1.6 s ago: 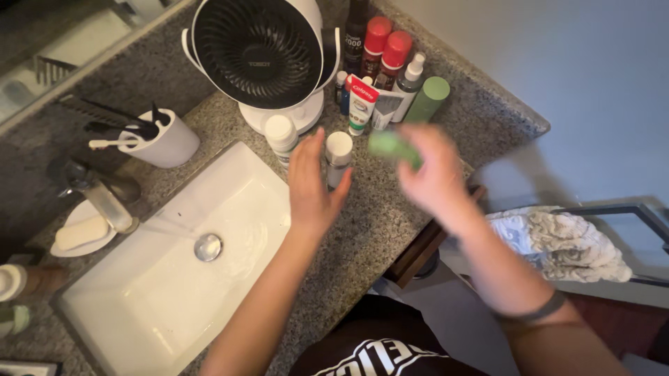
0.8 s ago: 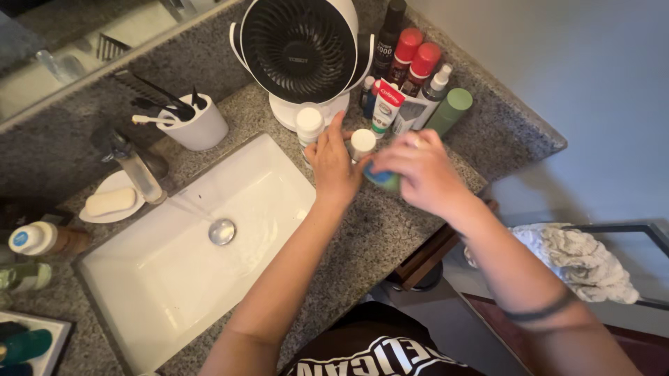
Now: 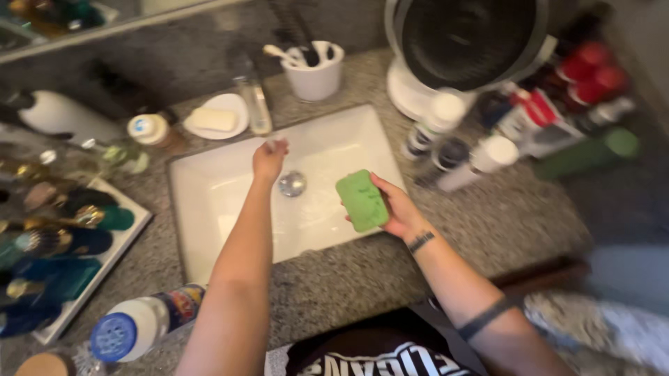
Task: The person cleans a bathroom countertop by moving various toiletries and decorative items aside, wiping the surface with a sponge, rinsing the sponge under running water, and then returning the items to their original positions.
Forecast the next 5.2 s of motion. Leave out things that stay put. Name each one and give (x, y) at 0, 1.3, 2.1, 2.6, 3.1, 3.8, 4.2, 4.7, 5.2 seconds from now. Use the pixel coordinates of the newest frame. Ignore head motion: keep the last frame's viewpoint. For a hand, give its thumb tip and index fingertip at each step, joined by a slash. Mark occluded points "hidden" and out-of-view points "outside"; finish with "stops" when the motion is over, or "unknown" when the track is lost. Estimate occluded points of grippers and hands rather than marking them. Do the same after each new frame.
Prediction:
green and blue sponge: (362, 201) (289, 141) (288, 140) (298, 144) (311, 146) (298, 147) (302, 150) (302, 140) (303, 143)
left hand: (283, 139)/(281, 146) (291, 153)/(277, 155) (274, 137)/(271, 141) (284, 147)/(270, 147) (270, 142)/(275, 142) (286, 142)/(278, 147) (290, 142)/(286, 146) (265, 142)/(268, 152) (283, 133)/(285, 135)
right hand: (376, 177)/(354, 183) (302, 129)/(292, 120) (295, 127)/(296, 122) (308, 138)/(306, 139) (321, 140)/(314, 140) (293, 160)/(308, 127) (300, 141)/(303, 136) (314, 152)/(315, 134) (315, 156)/(319, 142)

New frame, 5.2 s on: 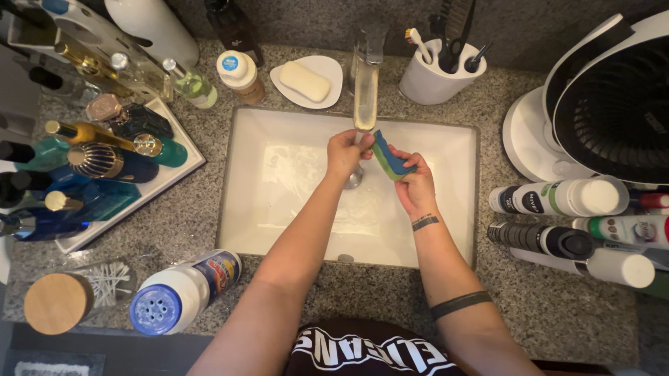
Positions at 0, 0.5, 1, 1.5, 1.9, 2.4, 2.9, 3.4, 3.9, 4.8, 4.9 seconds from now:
green and blue sponge: (390, 157) (402, 157) (406, 163) (398, 170) (408, 165) (402, 162) (376, 167) (372, 162) (322, 140) (366, 166) (358, 158)
left hand: (372, 136)/(370, 138) (366, 142)/(358, 144) (389, 157)/(390, 144) (394, 160)/(392, 156) (352, 149)/(351, 149) (397, 175)/(398, 156) (370, 145)/(368, 149) (349, 136)/(352, 143) (339, 155)/(326, 152) (358, 141)/(352, 138) (341, 131)/(342, 130)
right hand: (395, 175)/(409, 165) (418, 162)/(416, 153) (427, 161)/(420, 161) (406, 177)/(416, 160) (428, 170)/(432, 149) (419, 155)/(413, 151) (395, 146)/(378, 144) (375, 138)/(360, 148) (318, 130)/(316, 135) (378, 137)/(356, 142) (363, 135)/(345, 141)

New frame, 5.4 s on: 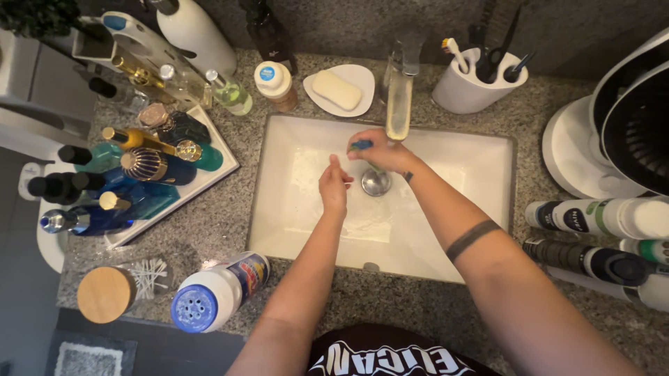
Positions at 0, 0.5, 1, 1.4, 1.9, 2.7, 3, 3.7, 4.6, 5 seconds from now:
green and blue sponge: (362, 146) (414, 171) (450, 188) (520, 240) outside outside outside outside outside outside
white spray can with silver band: (627, 292) (627, 292) (627, 292) (627, 292) (627, 292) outside outside outside stops
black spray can: (587, 259) (587, 259) (587, 259) (587, 259) (587, 259) (587, 272) (630, 315) outside outside outside
white Nivea spray can: (599, 217) (599, 217) (599, 217) (599, 217) (599, 217) (599, 217) (599, 217) (599, 217) outside outside
left hand: (335, 158)/(344, 171) (404, 155)/(389, 150) (387, 145)/(389, 155) (413, 165)/(403, 162) (484, 233)/(491, 214) (624, 331)/(643, 297) (662, 368)/outside outside outside outside
right hand: (351, 156)/(351, 151) (428, 139)/(394, 142) (435, 165)/(421, 149) (425, 219)/(427, 204) (455, 324)/(474, 300) outside outside outside outside (542, 375)/(563, 358)

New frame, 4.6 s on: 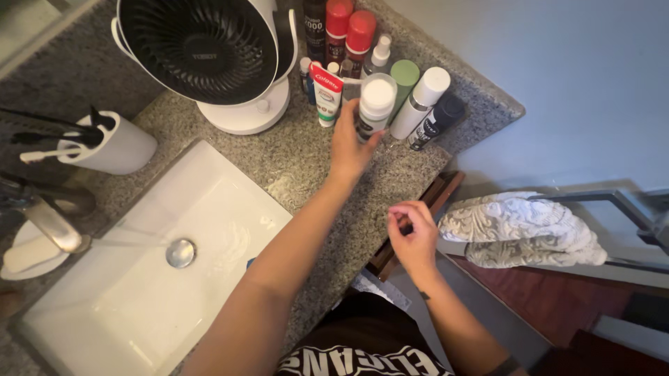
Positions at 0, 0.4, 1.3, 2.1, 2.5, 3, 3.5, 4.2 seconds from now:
green and blue sponge: (251, 264) (314, 257) (337, 211) (149, 227) (143, 228) (283, 181) (297, 184) (297, 184)
left hand: (382, 134)/(359, 102) (369, 134)/(343, 103) (124, 209)/(139, 209) (118, 255)/(120, 251) (144, 234)/(142, 232) (147, 255)/(133, 245) (155, 356)/(153, 349) (127, 372)/(126, 374)
right hand: (389, 216)/(391, 211) (308, 271)/(305, 247) (332, 219)/(342, 199) (121, 232)/(125, 235) (107, 238)/(138, 238) (253, 196)/(259, 185) (148, 219)/(139, 228) (158, 223)/(149, 225)

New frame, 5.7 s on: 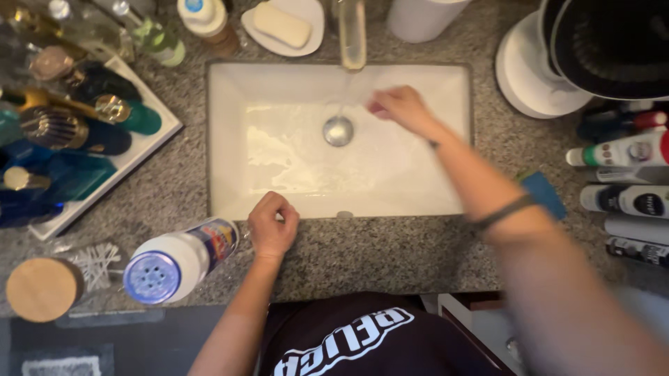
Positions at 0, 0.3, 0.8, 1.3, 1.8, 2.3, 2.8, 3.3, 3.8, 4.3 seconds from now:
cotton swab jar with wooden lid: (61, 282) (61, 282) (61, 282) (61, 282) (61, 282) (61, 282) (40, 242) outside outside outside
white cleanser bottle with blue shaker lid: (180, 261) (180, 261) (180, 261) (180, 261) (180, 261) (180, 261) (180, 261) (180, 261) (180, 261) (178, 239)
left hand: (289, 207)/(285, 213) (293, 203)/(290, 207) (364, 94)/(360, 100) (342, 38)/outside (388, 109)/(390, 63) (240, 280)/(248, 267) (41, 262)/outside outside outside (173, 276)/(130, 226)
right hand: (378, 98)/(377, 111) (352, 88)/(344, 88) (441, 106)/(447, 117) (434, 140)/(441, 132) (542, 149)/(515, 109) (337, 205)/(315, 187) (238, 218)/(214, 198) (257, 205)/(241, 185) (258, 206)/(248, 177) (187, 283)/(202, 216)

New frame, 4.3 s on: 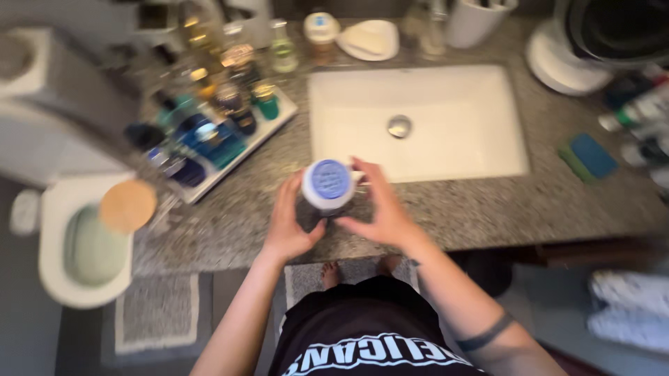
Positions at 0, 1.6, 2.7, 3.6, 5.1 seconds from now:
green and blue sponge: (589, 158) (467, 189) (424, 204) (424, 204) (456, 210)
white cleanser bottle with blue shaker lid: (328, 188) (264, 208) hidden hidden (379, 244)
deep dark wooden drawer: hidden hidden hidden (507, 251) (567, 277)
left hand: (321, 223)/(300, 175) (311, 237)/(292, 218) (586, 257)/(590, 204) (581, 233)/(570, 183) (494, 227)/(492, 204)
right hand: (343, 220)/(359, 158) (479, 207)/(486, 184) (538, 261)/(533, 254) (506, 279)/(505, 279) (594, 323)/(602, 317)

